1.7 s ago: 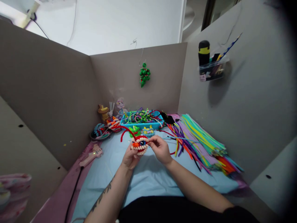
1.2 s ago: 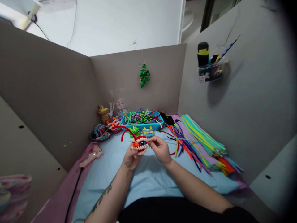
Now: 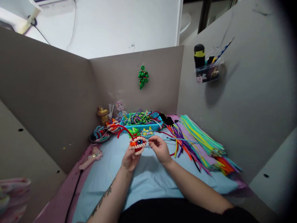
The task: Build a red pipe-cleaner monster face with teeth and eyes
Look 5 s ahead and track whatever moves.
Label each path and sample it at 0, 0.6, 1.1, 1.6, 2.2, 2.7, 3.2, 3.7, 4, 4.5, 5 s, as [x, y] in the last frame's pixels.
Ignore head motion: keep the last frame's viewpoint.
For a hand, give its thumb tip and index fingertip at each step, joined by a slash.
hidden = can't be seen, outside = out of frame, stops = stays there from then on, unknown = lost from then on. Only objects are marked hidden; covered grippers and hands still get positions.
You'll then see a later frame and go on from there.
right hand: [149, 142]/[149, 141] [147, 147]/[146, 147] [148, 147]/[146, 148] [148, 147]/[146, 147] [147, 142]/[148, 144] [146, 143]/[147, 145] [146, 145]/[147, 145] [148, 144]/[146, 141] [147, 143]/[147, 141] [148, 143]/[151, 140] [148, 142]/[150, 140]

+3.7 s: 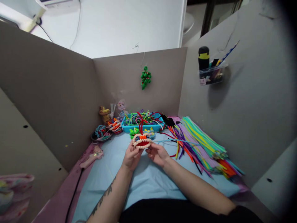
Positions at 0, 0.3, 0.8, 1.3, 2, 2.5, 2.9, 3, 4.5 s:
right hand: [150, 144]/[148, 142] [149, 144]/[149, 141] [150, 143]/[153, 140] [150, 143]/[152, 141] [149, 144]/[152, 141] [150, 142]/[152, 141] [148, 145]/[153, 143] [148, 145]/[153, 143] [147, 152]/[147, 136]

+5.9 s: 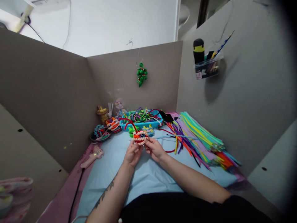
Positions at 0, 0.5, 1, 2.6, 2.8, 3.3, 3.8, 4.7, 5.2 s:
red pipe-cleaner monster face with white teeth: [140, 138] [141, 139] [143, 141] [138, 142] [140, 143] [140, 143] [142, 146] [139, 140] [137, 139]
left hand: [138, 143]/[137, 137] [139, 143]/[138, 135] [133, 138]/[135, 135] [131, 139]/[133, 140] [134, 141]/[135, 139] [133, 139]/[135, 139] [137, 141]/[138, 143] [141, 146]/[133, 133] [133, 141]/[134, 138]
right hand: [145, 140]/[144, 142] [143, 145]/[141, 142] [146, 144]/[141, 139] [143, 148]/[140, 144] [141, 150]/[140, 149] [145, 141]/[146, 145] [146, 143]/[145, 143] [146, 144]/[145, 141] [144, 142]/[145, 143]

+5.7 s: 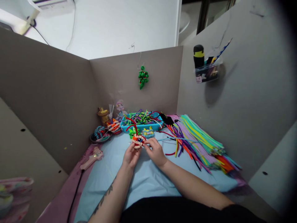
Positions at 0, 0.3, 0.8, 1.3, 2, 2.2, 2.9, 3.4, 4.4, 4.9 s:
left hand: [135, 143]/[135, 139] [136, 143]/[136, 139] [137, 143]/[137, 140] [136, 142]/[129, 137] [140, 144]/[130, 136] [140, 144]/[130, 136] [144, 148]/[138, 137] [143, 148]/[138, 137] [140, 144]/[130, 137] [133, 142]/[129, 139]

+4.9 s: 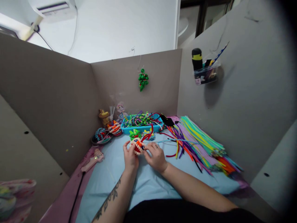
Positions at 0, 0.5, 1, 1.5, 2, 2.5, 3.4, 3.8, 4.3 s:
red pipe-cleaner monster face with white teeth: [137, 146] [138, 144] [139, 143] [140, 143] [141, 141] [138, 141] [142, 142] [142, 143] [144, 144]
left hand: [134, 143]/[129, 141] [135, 146]/[134, 140] [134, 146]/[133, 140] [137, 145]/[137, 140] [142, 146]/[133, 139] [144, 148]/[133, 138] [142, 148]/[140, 141] [143, 147]/[141, 141] [145, 150]/[143, 140]
right hand: [145, 151]/[144, 150] [146, 149]/[144, 148] [147, 147]/[146, 147] [146, 148]/[145, 148] [147, 148]/[145, 148] [146, 146]/[146, 147] [149, 141]/[149, 144] [150, 140]/[149, 141] [151, 140]/[153, 142]

